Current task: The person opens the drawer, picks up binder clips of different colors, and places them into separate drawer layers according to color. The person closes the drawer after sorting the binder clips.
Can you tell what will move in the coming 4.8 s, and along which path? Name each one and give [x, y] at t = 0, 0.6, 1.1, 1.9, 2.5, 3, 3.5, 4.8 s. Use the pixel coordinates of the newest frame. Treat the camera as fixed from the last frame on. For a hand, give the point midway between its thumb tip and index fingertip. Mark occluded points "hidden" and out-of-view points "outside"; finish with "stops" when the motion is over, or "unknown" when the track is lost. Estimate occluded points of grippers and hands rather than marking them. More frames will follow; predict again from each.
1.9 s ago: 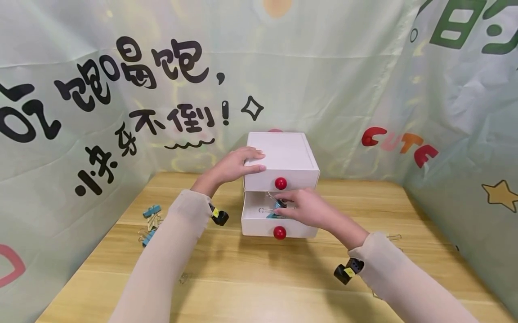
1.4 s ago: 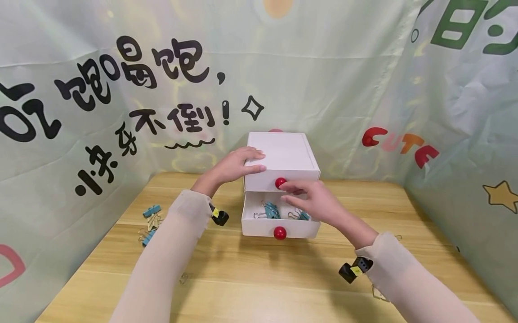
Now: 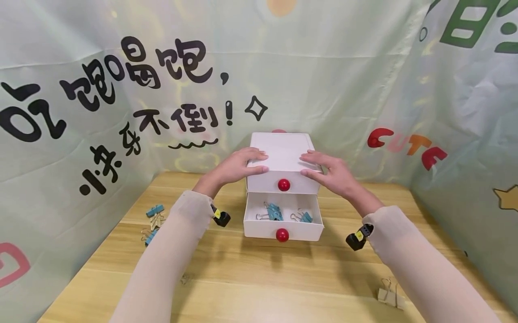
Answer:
teal binder clip: hidden hidden [174, 273] [174, 273] [174, 273] [174, 273] [172, 275] [189, 253]
left hand: [272, 163] [271, 164] [256, 173] [216, 220] [202, 246] [195, 268] [187, 280] [197, 257]

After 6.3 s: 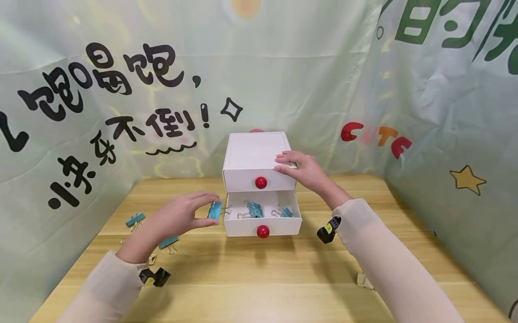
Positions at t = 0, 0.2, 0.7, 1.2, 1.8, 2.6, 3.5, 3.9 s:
teal binder clip: [215, 211] [223, 205] [233, 203] [244, 210] [242, 215] stops
left hand: [223, 214] [231, 209] [240, 207] [249, 211] [241, 211] [205, 219] [177, 240] [172, 248]

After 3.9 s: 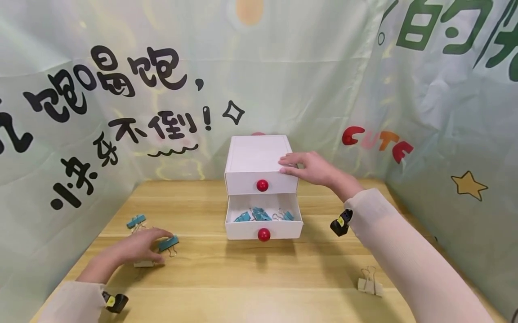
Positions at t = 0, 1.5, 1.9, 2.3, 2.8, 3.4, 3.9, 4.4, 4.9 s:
teal binder clip: [168, 244] [181, 240] [184, 241] [188, 235] [201, 225] [215, 214] [224, 207] [242, 202] [265, 202]
left hand: [173, 250] [188, 242] [190, 243] [196, 236] [209, 227] [223, 216] [231, 209] [251, 206] [273, 207]

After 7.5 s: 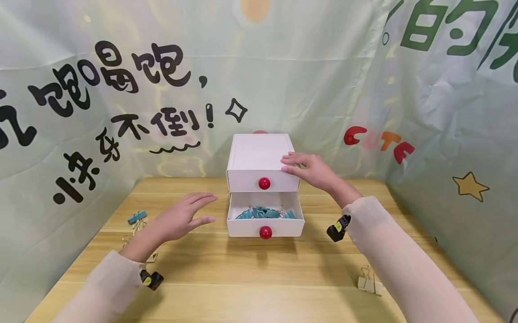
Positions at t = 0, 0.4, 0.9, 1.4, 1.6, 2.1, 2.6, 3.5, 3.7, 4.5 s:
teal binder clip: [136, 246] [136, 246] [136, 246] [136, 246] [136, 246] [136, 246] [134, 247] [138, 247] [142, 243] [158, 230]
left hand: [218, 209] [201, 206] [181, 204] [167, 213] [162, 220] [150, 242] [144, 250] [141, 249] [144, 246] [161, 231]

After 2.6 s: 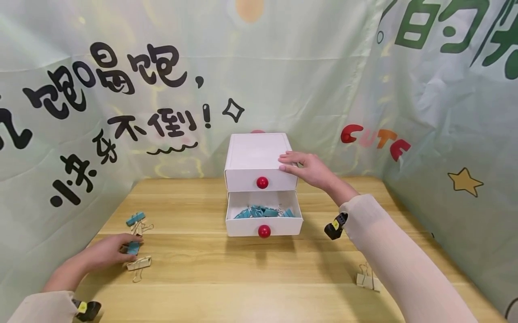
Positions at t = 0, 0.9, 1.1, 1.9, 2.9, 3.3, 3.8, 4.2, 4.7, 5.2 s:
teal binder clip: [133, 248] [137, 248] [140, 244] [156, 231] [186, 218] [197, 214] [215, 208] [230, 204] [242, 202] [245, 204]
left hand: [143, 251] [140, 250] [143, 247] [160, 232] [190, 221] [200, 216] [217, 210] [233, 206] [247, 205] [245, 200]

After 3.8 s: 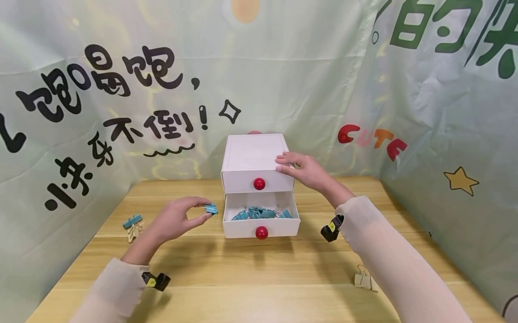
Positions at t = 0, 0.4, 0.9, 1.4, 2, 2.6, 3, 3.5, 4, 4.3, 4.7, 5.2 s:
teal binder clip: [211, 210] [227, 206] [239, 203] stops
left hand: [214, 212] [230, 208] [243, 206] [242, 201] [218, 205] [196, 206] [178, 203] [161, 206] [150, 212] [145, 217] [145, 219] [137, 223]

